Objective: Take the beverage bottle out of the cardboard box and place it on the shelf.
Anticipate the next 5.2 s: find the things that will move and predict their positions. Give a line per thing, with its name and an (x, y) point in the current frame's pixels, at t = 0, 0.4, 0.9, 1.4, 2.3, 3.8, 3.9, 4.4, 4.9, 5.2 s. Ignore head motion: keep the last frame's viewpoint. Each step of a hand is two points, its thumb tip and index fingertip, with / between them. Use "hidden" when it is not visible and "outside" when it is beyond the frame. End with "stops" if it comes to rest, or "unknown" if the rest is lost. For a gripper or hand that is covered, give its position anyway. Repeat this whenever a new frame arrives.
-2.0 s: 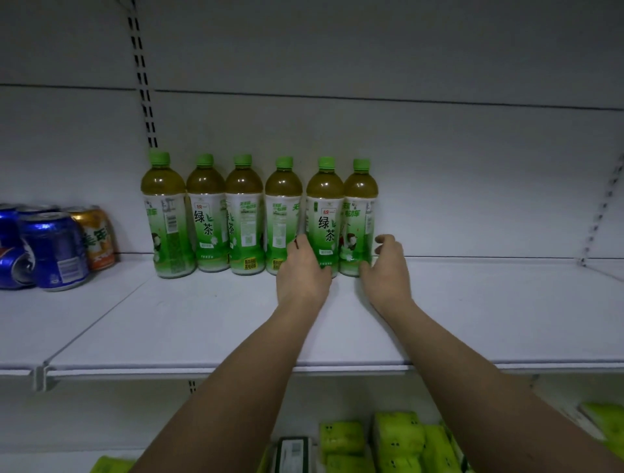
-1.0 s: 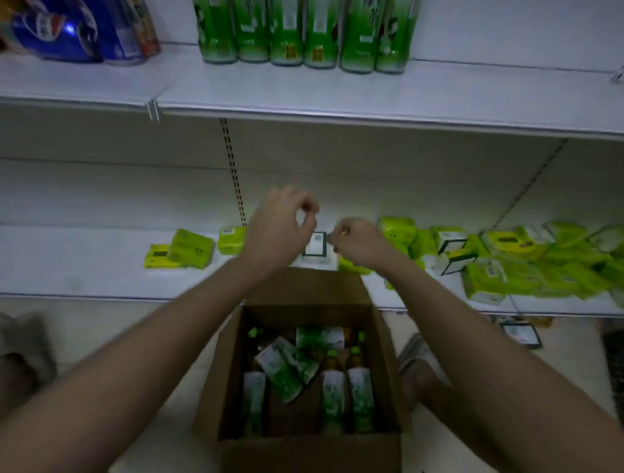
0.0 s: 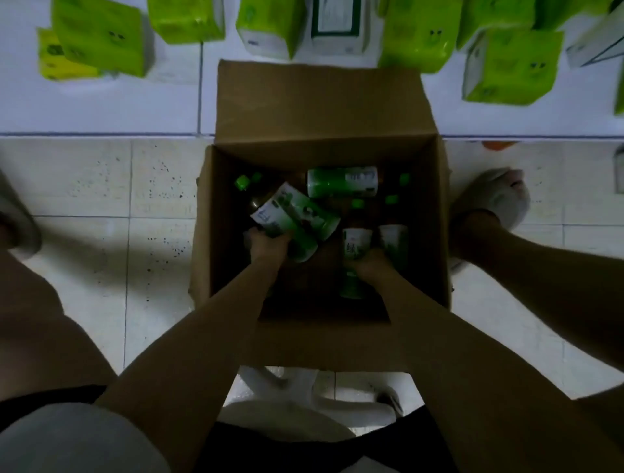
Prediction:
green tea bottle: (278, 223) (278, 222) (267, 260) (206, 251) hidden hidden hidden hidden hidden hidden
green tea bottle: (356, 249) (356, 249) (356, 250) (304, 212) hidden hidden hidden hidden hidden hidden
left hand: (292, 234)/(264, 229) (293, 220)/(258, 220) (279, 264)/(256, 249) (230, 252)/(207, 230) unknown
right hand: (347, 263)/(354, 259) (337, 263)/(359, 248) (336, 263)/(356, 248) (295, 240)/(306, 208) unknown

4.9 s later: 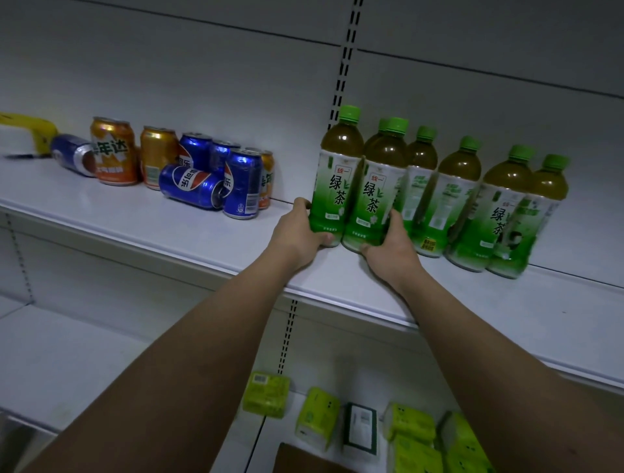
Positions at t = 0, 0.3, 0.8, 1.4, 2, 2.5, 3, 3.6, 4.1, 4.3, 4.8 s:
green tea bottle: (376, 186) (375, 184) (375, 184) (362, 183) stops
green tea bottle: hidden hidden hidden outside outside outside outside outside outside outside (323, 444)
green tea bottle: outside outside outside outside outside outside outside outside outside outside (412, 449)
left hand: (335, 234)/(314, 204) (331, 233)/(314, 206) (334, 234)/(313, 204) (254, 381)/(270, 364) outside outside outside outside outside outside outside/(310, 433)
right hand: (356, 242)/(375, 210) (353, 241)/(377, 213) (355, 241)/(374, 226) (357, 377)/(353, 363) outside outside outside outside outside outside outside

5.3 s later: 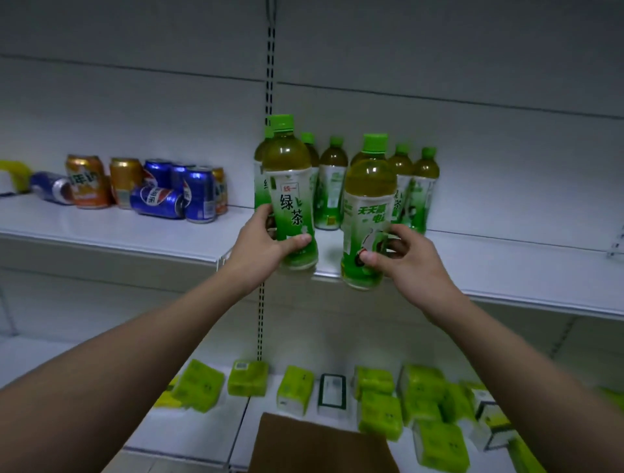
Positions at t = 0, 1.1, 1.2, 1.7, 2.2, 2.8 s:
green tea bottle: (291, 194) (328, 188) stops
green tea bottle: (368, 213) (359, 192) stops
left hand: (311, 238)/(292, 207) (334, 218)/(309, 192) (334, 221)/(307, 192) (335, 230)/(311, 207) (331, 227)/(311, 219) (329, 226)/(310, 218)
right hand: (358, 254)/(373, 227) (347, 214)/(362, 211) (346, 214)/(364, 209) (346, 234)/(370, 211) (350, 232)/(371, 221) (354, 236)/(370, 222)

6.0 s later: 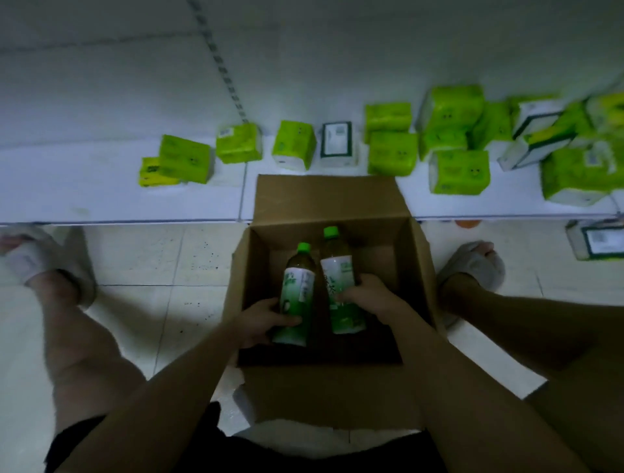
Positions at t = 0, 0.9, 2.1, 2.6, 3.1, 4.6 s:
green tea bottle: (295, 295) hidden outside outside outside outside
green tea bottle: (340, 281) hidden outside hidden hidden hidden

